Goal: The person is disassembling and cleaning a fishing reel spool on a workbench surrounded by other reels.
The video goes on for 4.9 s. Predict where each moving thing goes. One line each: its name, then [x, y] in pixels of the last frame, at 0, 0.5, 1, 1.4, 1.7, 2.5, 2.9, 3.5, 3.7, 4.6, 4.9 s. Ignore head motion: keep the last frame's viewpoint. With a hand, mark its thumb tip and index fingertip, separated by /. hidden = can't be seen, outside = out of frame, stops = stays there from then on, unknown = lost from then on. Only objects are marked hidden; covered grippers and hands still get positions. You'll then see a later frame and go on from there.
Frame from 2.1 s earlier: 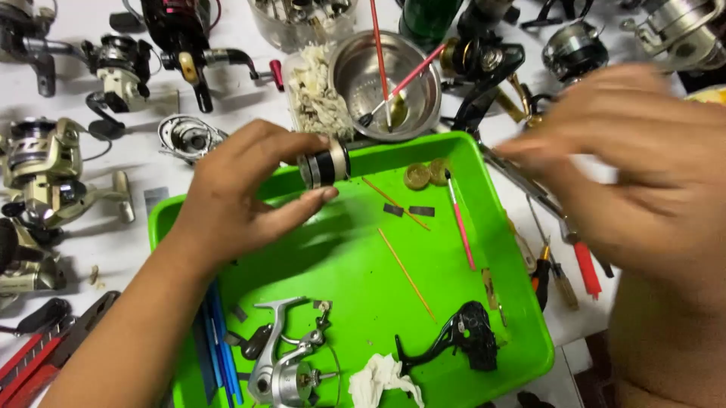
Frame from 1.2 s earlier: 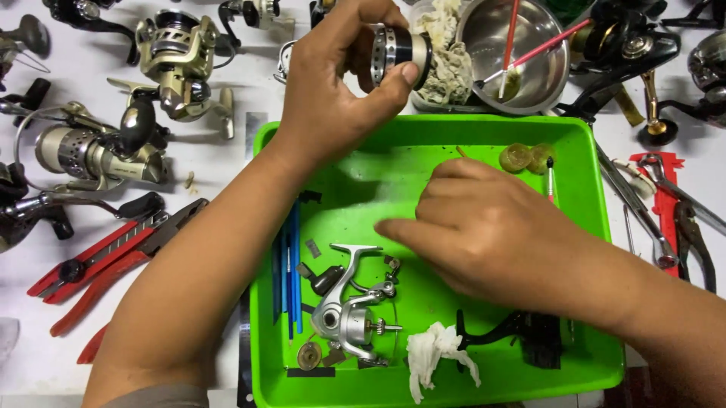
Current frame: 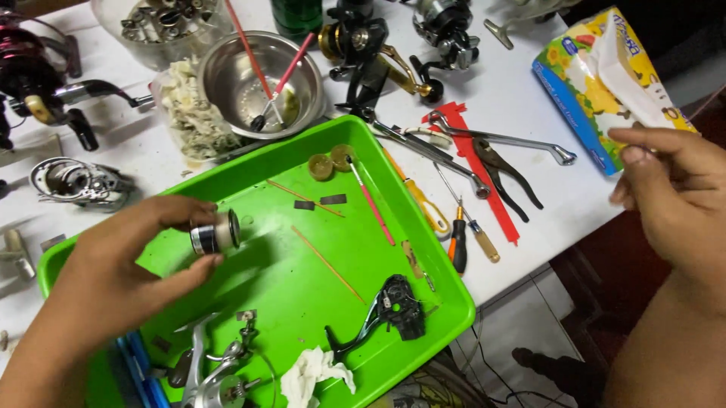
black and silver reel spool: [214, 232] [236, 248] [245, 239] [238, 245] [245, 264] [263, 266] [269, 262] stops
red utility knife: outside outside outside outside outside outside outside outside outside [235, 167] [225, 146]
left hand: [213, 262]/[210, 222] [228, 273]/[239, 233] [242, 274]/[243, 226] [242, 275]/[212, 233] [24, 329]/outside outside outside outside outside [237, 205]/[229, 200] [231, 212]/[203, 181]
right hand: [631, 147]/[615, 133] [565, 178]/[567, 152] [400, 231]/[391, 200] [247, 277]/[196, 226] [254, 283]/[221, 263] [275, 284]/[236, 271] [282, 271]/[234, 252] [303, 240]/[263, 222] [246, 281]/[215, 248] [255, 223]/[227, 169] [259, 164]/[214, 143]

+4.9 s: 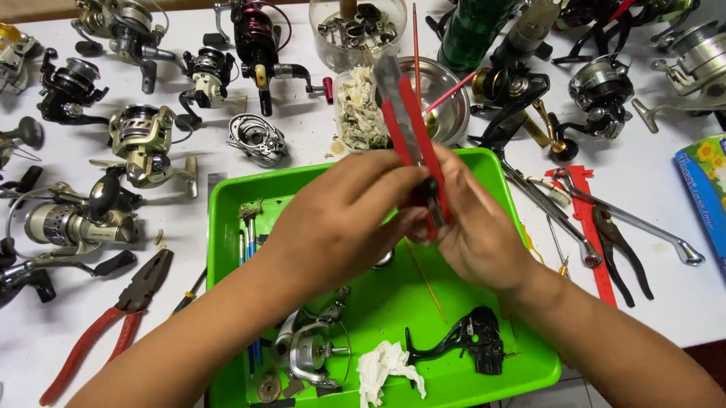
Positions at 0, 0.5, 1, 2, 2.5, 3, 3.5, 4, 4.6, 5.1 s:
black and silver reel spool: [383, 256] [383, 256] [383, 256] [383, 256] [376, 247] [365, 188] [343, 186] [342, 195] stops
red utility knife: [413, 147] [411, 88] [411, 84] [511, 117] [375, 225] [445, 141] [468, 172] [422, 201] [416, 202] [410, 209]
left hand: [419, 200]/[411, 169] [424, 129]/[386, 134] [433, 71]/[385, 100] [385, 252]/[340, 255] [332, 324]/[318, 306] [363, 226]/[342, 149] [343, 205]/[344, 157] [342, 221]/[345, 162] [343, 227]/[349, 166] [324, 217]/[350, 172]
right hand: [455, 170]/[403, 143] [449, 136]/[410, 87] [436, 130]/[402, 110] [448, 173]/[460, 142] [374, 269]/[369, 234] [382, 214]/[378, 173] [459, 189]/[438, 142] [400, 226]/[407, 153] [389, 228]/[400, 158] [383, 233]/[397, 166]

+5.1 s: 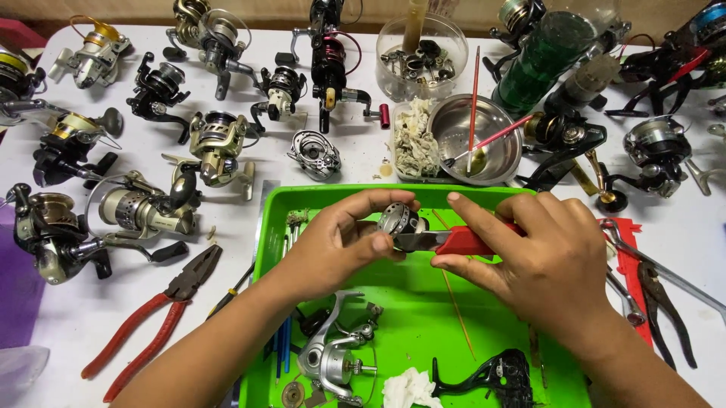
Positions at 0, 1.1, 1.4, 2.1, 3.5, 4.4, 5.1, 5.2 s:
red utility knife: [463, 241] [461, 244] [464, 247] [485, 255] [466, 201] [476, 233] [445, 254] [445, 255]
left hand: [393, 240]/[412, 199] [414, 254]/[418, 209] [415, 256]/[415, 220] [399, 246]/[414, 203] [394, 229]/[405, 209] [404, 248]/[406, 212] [408, 259]/[387, 202] [408, 258]/[387, 202]
right hand: [435, 261]/[457, 199] [428, 264]/[453, 203] [431, 263]/[457, 205] [454, 272]/[477, 220] [418, 213]/[420, 219] [479, 235]/[443, 205] [438, 262]/[411, 216] [436, 263]/[406, 223]

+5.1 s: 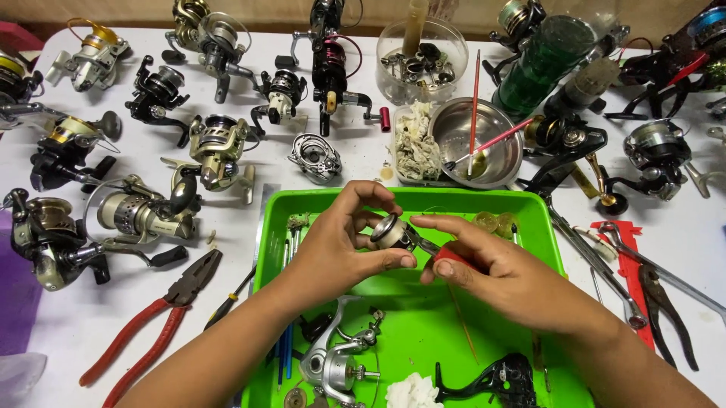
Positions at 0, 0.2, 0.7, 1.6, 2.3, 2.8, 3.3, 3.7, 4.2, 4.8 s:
black and silver reel spool: [392, 235] [392, 235] [390, 235] [378, 214] [370, 196] [387, 238] stops
red utility knife: [448, 258] [448, 259] [457, 246] hidden hidden [550, 238] [506, 224] [451, 212] [452, 200] [236, 226]
left hand: [411, 263]/[390, 206] [411, 262]/[390, 206] [412, 263]/[389, 203] [392, 232]/[374, 188] [383, 215]/[364, 165] [389, 268]/[407, 223] [421, 258]/[423, 212] [436, 189]/[460, 187] [433, 184]/[446, 191] [218, 232]/[246, 231]
right hand: [441, 266]/[414, 219] [439, 267]/[408, 227] [432, 265]/[408, 232] [650, 314]/[632, 309] outside [539, 234]/[522, 203] [502, 197]/[471, 183] [444, 184]/[417, 167] [438, 179]/[421, 152] [477, 247]/[450, 209]

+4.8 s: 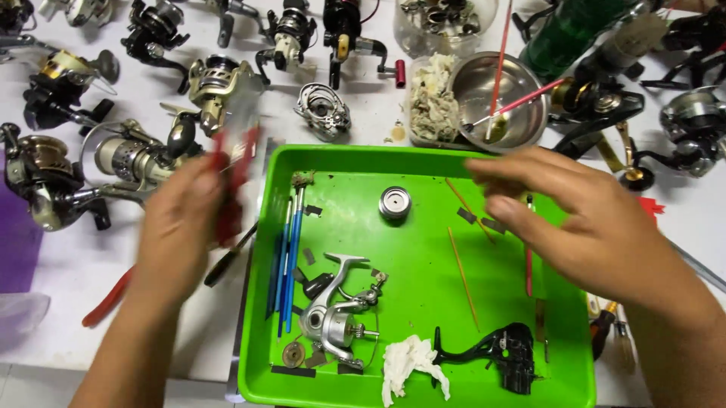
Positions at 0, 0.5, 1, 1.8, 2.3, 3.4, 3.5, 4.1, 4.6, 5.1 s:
black and silver reel spool: [395, 204] [395, 204] [395, 204] [400, 204] [438, 175] [444, 185] [444, 186] [439, 157] [443, 182] [428, 177]
red utility knife: [234, 170] [139, 238] [149, 235] stops
left hand: [215, 176]/[246, 180] [137, 254]/[122, 255] [154, 234]/[133, 216] [318, 230]/[304, 230] [427, 130]/[434, 101] [450, 211]/[446, 157] [450, 213]/[446, 159] [423, 182]/[438, 133] [424, 206]/[449, 164] [432, 194]/[445, 160]
right hand: [494, 207]/[467, 167] [515, 256]/[493, 221] [519, 238]/[507, 207] [416, 229]/[392, 184] [440, 190]/[430, 152] [461, 183]/[435, 163] [458, 186]/[433, 169] [461, 181]/[457, 146] [455, 171]/[451, 158] [455, 174]/[449, 170]

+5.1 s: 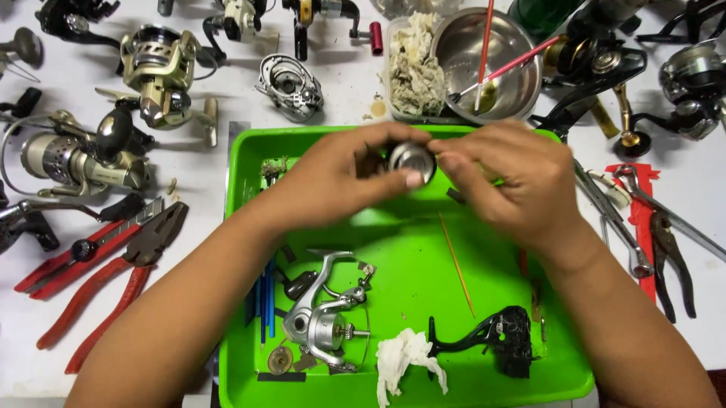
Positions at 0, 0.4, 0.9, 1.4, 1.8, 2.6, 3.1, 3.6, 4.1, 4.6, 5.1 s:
black and silver reel spool: [411, 164] [374, 107] [369, 105] [361, 104] [357, 104] [351, 102] [368, 113] [384, 129] [390, 132] [385, 138] [386, 137]
screwdriver with clear amber handle: [618, 283] [618, 283] [618, 283] [618, 283] [618, 283] [618, 283] outside outside [609, 44] [546, 84] [528, 144]
left hand: [416, 184]/[429, 141] [388, 113]/[382, 84] [377, 107]/[385, 84] [366, 101]/[377, 84] [368, 98]/[380, 71] [360, 97]/[368, 69] [379, 110]/[388, 83] [400, 147]/[411, 107] [405, 154]/[413, 114] [410, 169]/[401, 120] [410, 166]/[405, 122]
right hand: [441, 160]/[434, 154] [480, 155]/[470, 111] [564, 217]/[553, 199] [555, 287]/[538, 260] outside [621, 316]/[628, 283] [709, 274]/outside outside [605, 71]/[704, 9] [543, 128]/[635, 84] [528, 152]/[512, 130]

